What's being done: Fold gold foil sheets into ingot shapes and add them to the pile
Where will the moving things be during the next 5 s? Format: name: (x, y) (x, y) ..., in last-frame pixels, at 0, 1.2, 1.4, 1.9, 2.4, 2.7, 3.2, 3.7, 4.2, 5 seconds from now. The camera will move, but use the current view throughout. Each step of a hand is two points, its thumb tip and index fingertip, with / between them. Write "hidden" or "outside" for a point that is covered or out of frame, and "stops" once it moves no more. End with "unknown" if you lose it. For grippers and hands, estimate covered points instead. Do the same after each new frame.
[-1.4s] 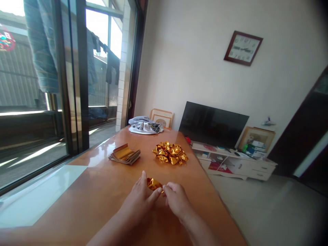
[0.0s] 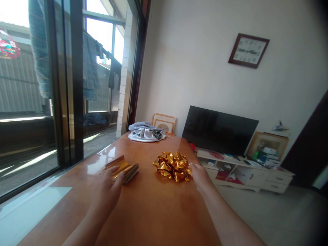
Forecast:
gold foil sheet with white back: (120, 166) (120, 166) (120, 166) (117, 168) (121, 168) (123, 166) (159, 193) (169, 210) (170, 208) (168, 207)
left hand: (123, 172)/(119, 169) (121, 178)/(123, 177) (121, 179)/(122, 178) (118, 177)/(119, 178) (117, 174)/(116, 175) (120, 174)/(118, 175) (149, 190)/(146, 190) (157, 196)/(151, 185) (157, 227)/(163, 228) (156, 223)/(160, 225)
right hand: (192, 164)/(188, 170) (174, 205)/(171, 217) (175, 205)/(172, 217) (174, 205)/(173, 217) (174, 206)/(173, 218) (174, 206)/(173, 219) (172, 214)/(175, 188) (176, 204)/(173, 207) (177, 204)/(174, 200) (177, 225)/(183, 237)

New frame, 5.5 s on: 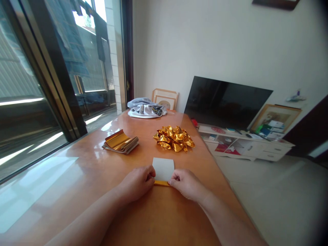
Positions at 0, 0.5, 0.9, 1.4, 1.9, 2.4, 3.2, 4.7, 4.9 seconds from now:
left hand: (151, 180)/(153, 180) (151, 181)/(154, 180) (159, 186)/(159, 190) (158, 192)/(161, 193) (160, 196)/(161, 194) (161, 197)/(161, 194) (167, 205)/(164, 193) (152, 185)/(145, 194) (152, 184)/(146, 192)
right hand: (170, 182)/(173, 185) (170, 182)/(174, 184) (171, 183)/(174, 183) (171, 183)/(174, 182) (171, 184)/(175, 182) (175, 191)/(168, 182) (181, 201)/(175, 186) (180, 189)/(176, 189) (175, 186)/(173, 181)

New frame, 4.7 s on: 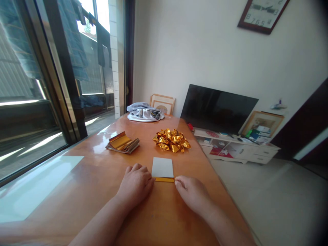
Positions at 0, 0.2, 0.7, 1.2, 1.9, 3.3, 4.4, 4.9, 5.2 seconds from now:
gold foil sheet with white back: (163, 169) (163, 168) (165, 163) (150, 155) (164, 171) stops
left hand: (155, 178)/(149, 186) (154, 177)/(149, 185) (153, 168)/(149, 174) (152, 169)/(151, 171) (155, 183)/(156, 186) (156, 179)/(160, 178) (164, 189)/(167, 188) (165, 191)/(168, 186) (166, 193)/(166, 189)
right hand: (179, 182)/(175, 183) (174, 180)/(173, 176) (170, 173)/(171, 177) (163, 175)/(162, 167) (173, 185)/(171, 188) (173, 182)/(173, 182) (171, 187)/(170, 176) (164, 199)/(171, 180) (164, 199)/(171, 181)

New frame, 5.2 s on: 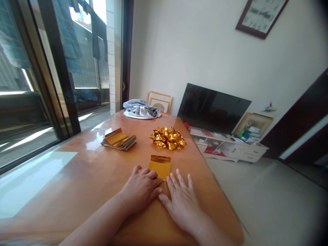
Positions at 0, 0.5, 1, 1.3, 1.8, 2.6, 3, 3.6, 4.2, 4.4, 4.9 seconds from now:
gold foil sheet with white back: (160, 167) (159, 168) (160, 168) (159, 168) (160, 168) (162, 168) (158, 169) (167, 173) (165, 178) (165, 178) (164, 181)
left hand: (163, 189)/(163, 185) (153, 187)/(156, 184) (152, 191)/(156, 182) (157, 193)/(158, 180) (157, 192)/(159, 180) (154, 190)/(156, 173) (156, 173)/(153, 173) (156, 179)/(156, 180) (163, 195)/(163, 196) (166, 196)/(165, 198) (154, 191)/(152, 197)
right hand: (160, 195)/(167, 177) (160, 194)/(167, 177) (161, 195)/(167, 178) (161, 194)/(168, 178) (175, 178)/(172, 181) (168, 178)/(168, 180) (164, 179)/(166, 182) (173, 174)/(166, 179) (175, 190)/(174, 180) (174, 199)/(172, 197) (175, 195)/(172, 198)

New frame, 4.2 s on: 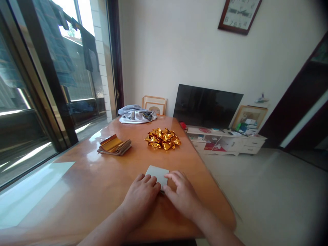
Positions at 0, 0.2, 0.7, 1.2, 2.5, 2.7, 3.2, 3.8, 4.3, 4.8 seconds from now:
left hand: (157, 192)/(157, 193) (160, 193)/(159, 195) (147, 189)/(147, 195) (148, 182)/(147, 184) (147, 183)/(146, 185) (147, 184)/(149, 183) (154, 191)/(155, 193) (156, 200)/(161, 194) (158, 202)/(159, 195) (157, 204)/(161, 193)
right hand: (167, 186)/(166, 177) (167, 195)/(166, 193) (168, 191)/(166, 194) (169, 185)/(167, 186) (168, 185)/(168, 183) (169, 185)/(168, 183) (168, 184)/(168, 182) (168, 185)/(169, 180) (170, 184)/(171, 184) (159, 200)/(162, 185)

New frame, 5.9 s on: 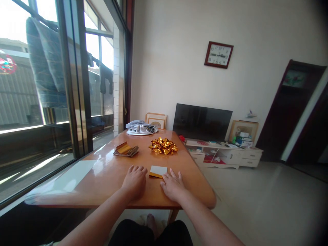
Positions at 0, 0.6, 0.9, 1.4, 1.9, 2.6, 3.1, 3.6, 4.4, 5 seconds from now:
gold foil sheet with white back: (158, 172) (159, 170) (160, 169) (162, 181) (162, 200) (162, 208) (159, 212) (165, 225) (155, 191) (162, 200)
left hand: (146, 177)/(148, 177) (151, 174)/(153, 177) (152, 170)/(153, 174) (153, 172)/(154, 174) (157, 187)/(154, 186) (160, 196)/(159, 202) (152, 195)/(151, 202) (154, 203)/(158, 207) (163, 193)/(163, 201) (158, 192)/(159, 199)
right hand: (161, 182)/(162, 176) (165, 175)/(164, 177) (165, 174)/(165, 175) (171, 179)/(169, 170) (173, 184)/(172, 187) (172, 195)/(169, 199) (190, 189)/(186, 191) (171, 206)/(172, 213) (162, 204)/(158, 202) (175, 199)/(171, 197)

